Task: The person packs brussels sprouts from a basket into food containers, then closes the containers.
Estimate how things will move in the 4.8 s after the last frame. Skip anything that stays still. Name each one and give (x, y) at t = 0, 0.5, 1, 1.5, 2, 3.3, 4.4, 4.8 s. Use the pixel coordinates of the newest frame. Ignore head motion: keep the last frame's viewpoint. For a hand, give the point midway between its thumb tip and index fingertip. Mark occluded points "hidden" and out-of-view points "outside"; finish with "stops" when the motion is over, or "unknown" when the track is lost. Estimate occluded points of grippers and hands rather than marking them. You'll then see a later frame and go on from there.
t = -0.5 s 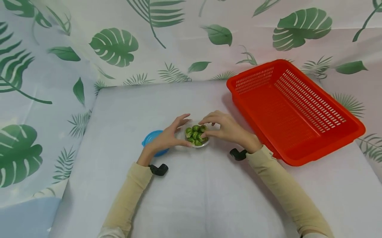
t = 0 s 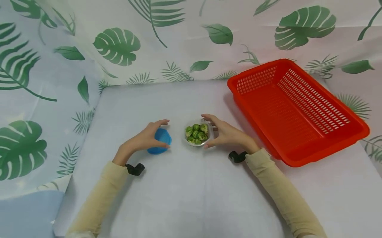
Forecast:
round blue plastic lid: (158, 141) (158, 142) (158, 142) (160, 144) (162, 133) (197, 130) stops
left hand: (176, 133) (167, 137) (168, 138) (165, 132) (167, 127) (209, 142) (192, 129) (193, 132)

